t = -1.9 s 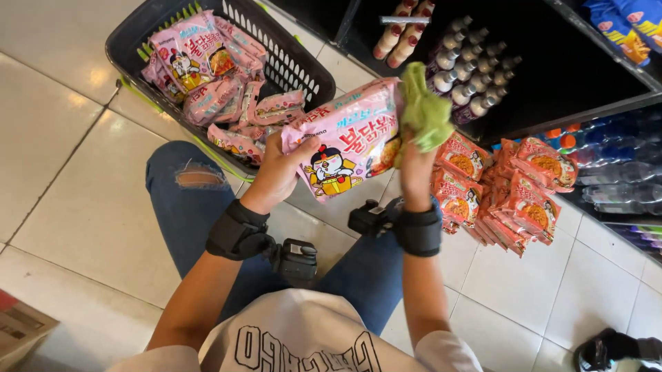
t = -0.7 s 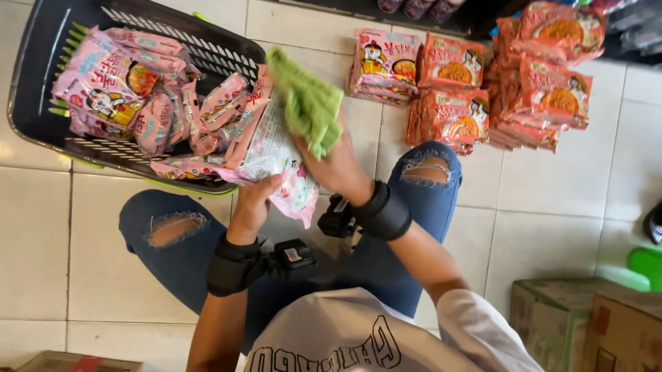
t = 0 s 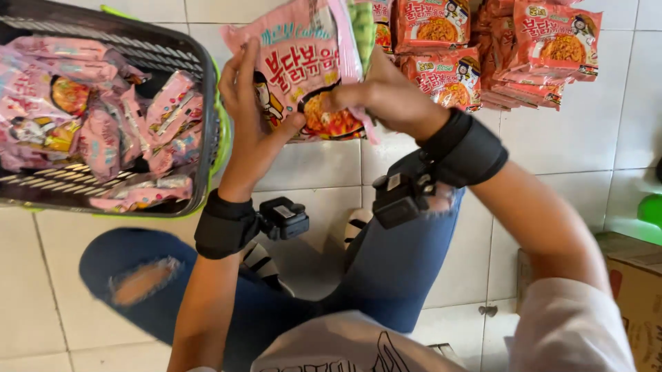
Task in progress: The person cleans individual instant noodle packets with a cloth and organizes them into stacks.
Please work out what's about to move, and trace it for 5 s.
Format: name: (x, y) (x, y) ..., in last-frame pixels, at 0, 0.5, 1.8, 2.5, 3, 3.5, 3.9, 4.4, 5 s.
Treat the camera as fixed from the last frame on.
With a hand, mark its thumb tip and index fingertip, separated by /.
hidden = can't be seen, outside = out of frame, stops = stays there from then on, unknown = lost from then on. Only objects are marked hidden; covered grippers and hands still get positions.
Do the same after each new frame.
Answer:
green cloth: (361, 31) (384, 60) (305, 99) (105, 250) (121, 220) (300, 162) (186, 235) (110, 262) (97, 354)
pink instant noodle packet: (302, 70) (329, 80) (345, 128) (338, 140) stops
pink instant noodle packet: (145, 193) (145, 193) (145, 193) (127, 216) (111, 236) (212, 202) (187, 201) (196, 192) (165, 175)
left hand: (308, 119)/(249, 52) (343, 96)/(308, 45) (319, 135)/(305, 124) (126, 244)/(104, 238) (116, 256)/(96, 268) (158, 282)/(103, 234) (217, 279)/(181, 235) (211, 275)/(174, 235) (166, 285)/(158, 238)
right hand: (333, 105)/(316, 53) (357, 92)/(386, 39) (308, 110)/(296, 83) (145, 277)/(111, 240) (148, 257)/(132, 197) (265, 211)/(270, 170) (201, 271)/(175, 249) (156, 290)/(113, 275) (132, 366)/(80, 353)

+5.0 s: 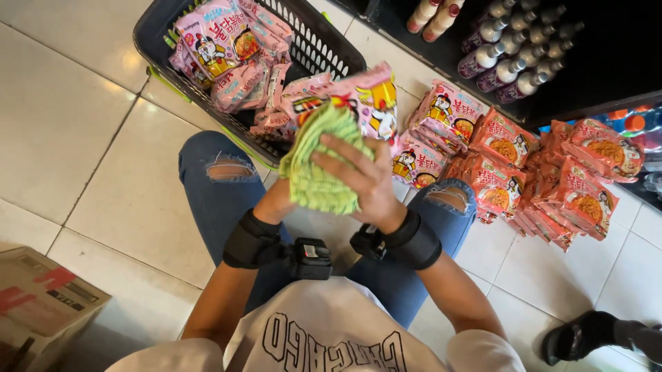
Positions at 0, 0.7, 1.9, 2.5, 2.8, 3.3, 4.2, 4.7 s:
green cloth: (321, 160) (344, 148) (363, 172) (373, 151) (349, 188) (503, 144) (505, 163) (438, 169)
pink instant noodle packet: (346, 109) (336, 109) (326, 170) (328, 189) (314, 137) (446, 163) (465, 165) (431, 180)
left hand: (323, 167)/(329, 139) (325, 156)/(324, 120) (317, 190)/(343, 152) (329, 204)/(344, 169) (302, 145)/(333, 126) (412, 162)/(406, 104) (438, 160)/(431, 138) (407, 187)/(397, 183)
right hand: (321, 185)/(324, 150) (352, 181)/(355, 148) (334, 197)/(340, 163) (363, 174)/(385, 130) (348, 206)/(355, 178) (464, 183)/(488, 160) (485, 174)/(494, 162) (451, 192)/(450, 171)

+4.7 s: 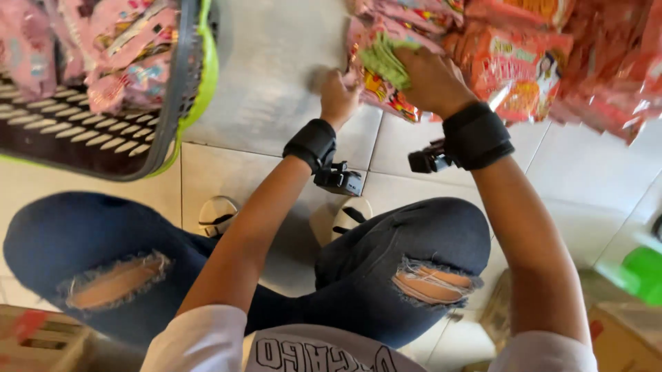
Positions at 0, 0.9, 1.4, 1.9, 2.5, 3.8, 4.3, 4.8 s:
green cloth: (386, 59) outside (130, 14) outside (222, 42) (184, 136) (183, 150) (345, 70)
pink instant noodle packet: (385, 74) hidden hidden (357, 70) stops
pink instant noodle packet: hidden (91, 82) (52, 72) (21, 98) (40, 233) (30, 185) (74, 157) (97, 210)
left hand: (363, 86)/(350, 84) (163, 16)/(158, 14) (148, 34)/(149, 33) (112, 22)/(91, 6) (213, 151)/(169, 66) (170, 131)/(153, 91) (177, 135)/(148, 90) (178, 147)/(160, 107)
right hand: (410, 89)/(405, 57) (139, 6)/outside (149, 41)/(132, 3) (130, 53)/outside (222, 127)/(206, 48) (187, 166)/(171, 121) (189, 170)/(172, 137) (314, 101)/(334, 67)

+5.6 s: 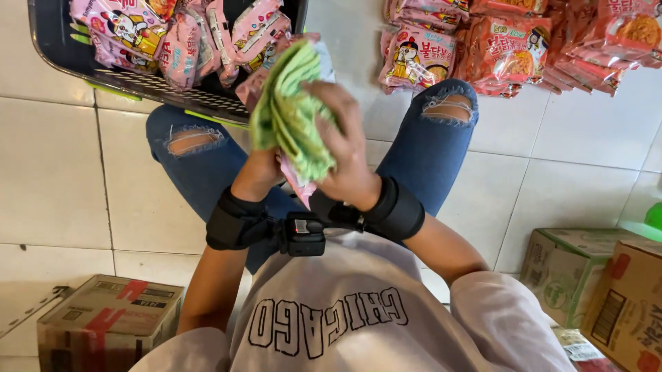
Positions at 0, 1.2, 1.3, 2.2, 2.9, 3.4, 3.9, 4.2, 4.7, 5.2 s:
green cloth: (290, 109) (336, 63) (337, 64) outside (466, 8) outside outside outside outside outside
pink instant noodle packet: (287, 114) (308, 133) (298, 116) outside (421, 25) (425, 32) (415, 56) stops
pink instant noodle packet: (257, 23) (257, 23) (257, 23) (257, 23) (257, 23) (257, 23) (257, 23) (231, 18) (213, 9) outside
left hand: (278, 125)/(294, 105) (315, 153)/(298, 82) (310, 147)/(291, 80) outside (405, 37)/outside (398, 12)/outside outside (256, 33)/(235, 10) outside/(261, 6) (218, 0)/(222, 2)
right hand: (284, 149)/(308, 114) (331, 94)/(342, 57) (333, 92)/(342, 57) (451, 16)/outside (449, 34)/outside (438, 24)/(452, 16) outside (252, 14)/outside (257, 20)/outside outside

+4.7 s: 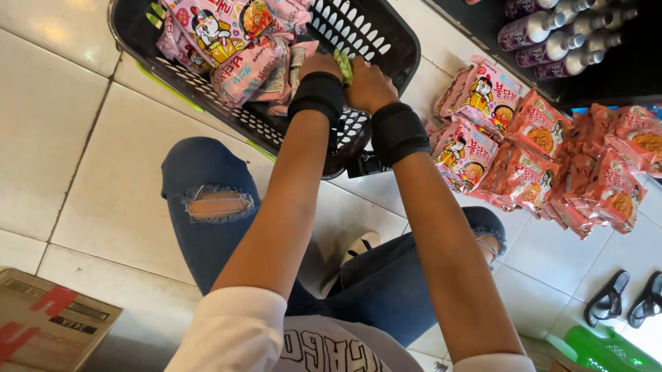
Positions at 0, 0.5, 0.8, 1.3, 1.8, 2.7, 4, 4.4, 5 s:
green cloth: (343, 65) (382, 40) (355, 141) (422, 169) (383, 248) (401, 234) (475, 211) (364, 237) (363, 232)
pink instant noodle packet: (343, 89) (348, 86) (405, 150) (437, 271) (535, 326) hidden (409, 257) (414, 233) (399, 235)
left hand: (332, 63)/(329, 67) (332, 71)/(327, 69) (327, 127)/(344, 118) (367, 217)/(380, 198) (379, 244)/(379, 238) (383, 234)/(385, 227) (371, 227)/(375, 192) (363, 208)/(354, 159) (349, 197)/(320, 142)
right hand: (342, 89)/(354, 64) (376, 55)/(392, 29) (343, 174)/(363, 138) (404, 178)/(429, 153) (400, 259)/(411, 225) (398, 253)/(412, 217) (465, 216)/(500, 193) (374, 245)/(370, 217) (364, 238)/(371, 214)

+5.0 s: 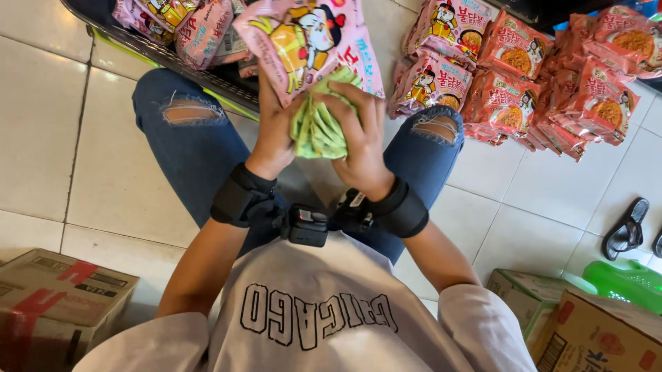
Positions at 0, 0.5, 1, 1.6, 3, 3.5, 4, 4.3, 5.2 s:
green cloth: (323, 119) (313, 152) (350, 122) (348, 105) (367, 167) (525, 75) (541, 75) (543, 74) (509, 73)
pink instant noodle packet: (310, 50) (321, 55) (319, 48) (344, 63) (358, 97) (472, 41) (523, 41) (511, 59) (494, 87)
left hand: (308, 91)/(275, 43) (299, 70)/(295, 42) (314, 83)/(296, 51) (340, 103)/(329, 66) (311, 93)/(311, 72) (374, 64)/(376, 52) (461, 49)/(453, 44) (449, 88)/(436, 85) (424, 87)/(416, 83)
right hand: (327, 130)/(324, 95) (312, 155)/(313, 130) (345, 126)/(361, 99) (354, 116)/(363, 77) (377, 141)/(356, 128) (478, 70)/(503, 42) (536, 57)/(541, 58) (527, 63)/(554, 52) (511, 87)/(520, 53)

